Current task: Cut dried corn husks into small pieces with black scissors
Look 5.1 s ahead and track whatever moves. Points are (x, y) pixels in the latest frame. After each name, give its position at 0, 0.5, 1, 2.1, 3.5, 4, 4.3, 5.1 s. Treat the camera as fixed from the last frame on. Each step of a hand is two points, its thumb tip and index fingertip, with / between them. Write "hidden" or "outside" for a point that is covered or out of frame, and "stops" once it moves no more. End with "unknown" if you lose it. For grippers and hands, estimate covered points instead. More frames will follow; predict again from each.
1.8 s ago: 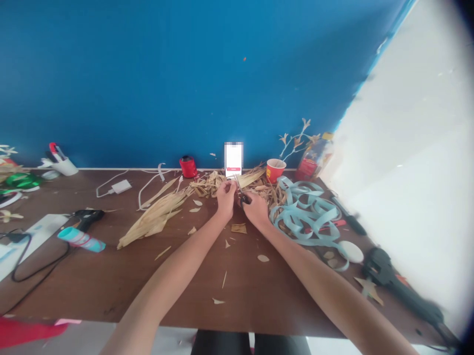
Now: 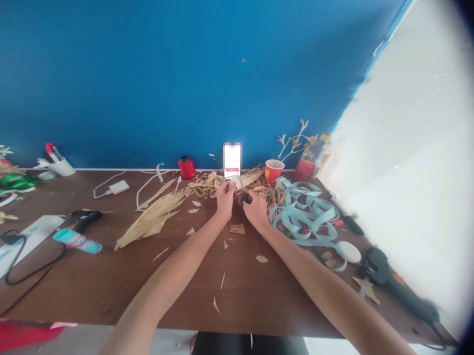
black scissors: (244, 195) (247, 194) (249, 193) (245, 195) (247, 194) (249, 194) (251, 194) (256, 193)
small dried corn husk piece: (233, 183) (233, 185) (235, 185) (235, 183) (235, 183) (236, 184) (237, 185) (246, 189)
left hand: (236, 182)/(236, 186) (237, 185)/(235, 191) (235, 185)/(236, 190) (237, 182)/(236, 185) (236, 182)/(234, 183) (241, 184)/(240, 178) (241, 184)/(240, 179) (248, 189)/(243, 189)
right hand: (245, 200)/(241, 197) (246, 199)/(244, 194) (247, 199)/(245, 193) (244, 200)/(240, 198) (246, 199)/(242, 198) (248, 199)/(245, 198) (248, 198)/(246, 194) (252, 194)/(256, 186)

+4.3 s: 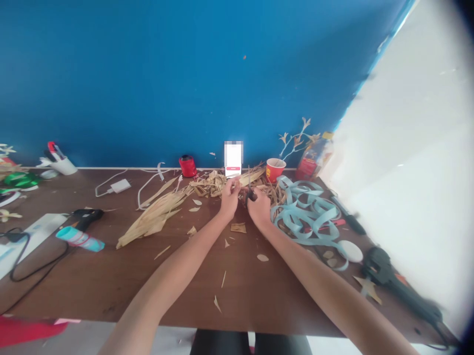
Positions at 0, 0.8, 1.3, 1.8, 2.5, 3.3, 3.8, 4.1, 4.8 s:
small dried corn husk piece: (237, 183) (246, 188) (239, 183) stops
left hand: (241, 182)/(240, 178) (249, 188)/(244, 188) (242, 184)/(237, 182) (239, 183)/(233, 181) stops
right hand: (248, 197)/(246, 193) (252, 193)/(256, 185) (247, 197)/(248, 192) (245, 200)/(243, 196) stops

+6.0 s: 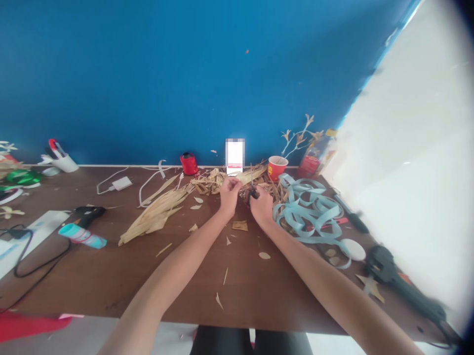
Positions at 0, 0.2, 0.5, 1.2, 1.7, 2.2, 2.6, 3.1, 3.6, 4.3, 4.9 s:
black scissors: (254, 191) (257, 190) (261, 189) (248, 191) (247, 192) (246, 192) (245, 193) (244, 193) (249, 192) stops
small dried corn husk piece: (240, 181) (245, 184) (250, 184) (238, 181) (237, 181) (237, 182) (236, 180) (233, 182) (236, 179) (238, 180) (240, 183)
left hand: (242, 184)/(239, 182) (244, 186)/(245, 184) (249, 184)/(250, 189) (241, 182)/(237, 181) (241, 183)/(237, 181) (241, 183)/(237, 181) (239, 183)/(236, 181) (236, 181)/(235, 180) (238, 180)/(237, 181) (241, 181)/(240, 179) (241, 182)/(240, 185)
right hand: (251, 194)/(249, 191) (254, 192)/(253, 189) (255, 189)/(255, 186) (247, 196)/(243, 190) (246, 197)/(241, 193) (246, 197)/(241, 194) (246, 198)/(241, 194) (245, 198)/(240, 196) (248, 196)/(243, 193) stops

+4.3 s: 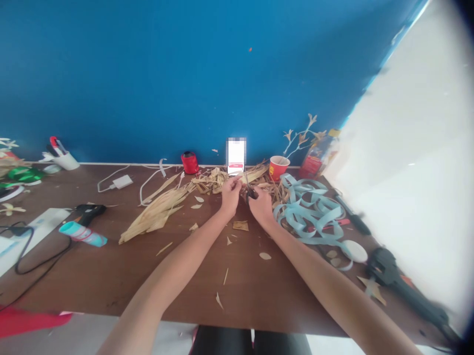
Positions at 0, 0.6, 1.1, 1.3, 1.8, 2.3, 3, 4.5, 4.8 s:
black scissors: (250, 190) (250, 191) (250, 191) (249, 191) (253, 191) (255, 191) (257, 190) (258, 190) (262, 189)
small dried corn husk piece: (240, 179) (242, 182) (242, 181) (241, 181) (243, 181) (243, 182) (247, 185) stops
left hand: (243, 180)/(242, 178) (242, 182)/(242, 185) (242, 182)/(241, 185) (242, 182)/(241, 186) (244, 181)/(243, 184) (244, 182)/(242, 181) (248, 187)/(245, 181) (249, 185)/(247, 185) (246, 186)/(249, 185)
right hand: (249, 196)/(246, 189) (250, 197)/(246, 189) (250, 197)/(244, 189) (249, 198)/(244, 191) (250, 195)/(247, 190) (250, 194)/(250, 189) (249, 190)/(250, 184) (252, 191)/(253, 186) (256, 190)/(259, 182)

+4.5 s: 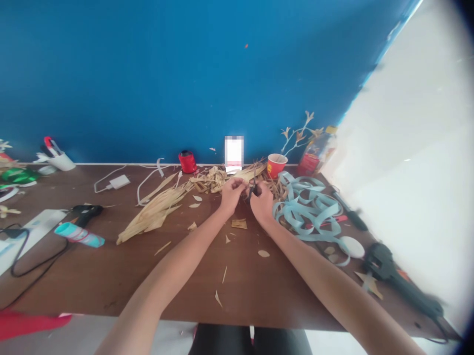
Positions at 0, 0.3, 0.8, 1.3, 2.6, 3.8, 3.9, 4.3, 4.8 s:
black scissors: (256, 188) (259, 188) (261, 187) (252, 190) (245, 190) stops
small dried corn husk piece: (246, 182) (248, 183) (251, 183) (237, 179) (234, 179) stops
left hand: (247, 183)/(244, 183) (244, 184)/(247, 183) (250, 183)/(250, 183) (238, 178)/(237, 181) (237, 176)/(237, 184) (236, 176)/(236, 183) (236, 176)/(236, 183) (237, 176)/(236, 183) (232, 175)/(234, 182)
right hand: (250, 189)/(250, 184) (254, 188)/(256, 180) (253, 187)/(261, 179) (249, 194)/(248, 188) (245, 196)/(243, 191) stops

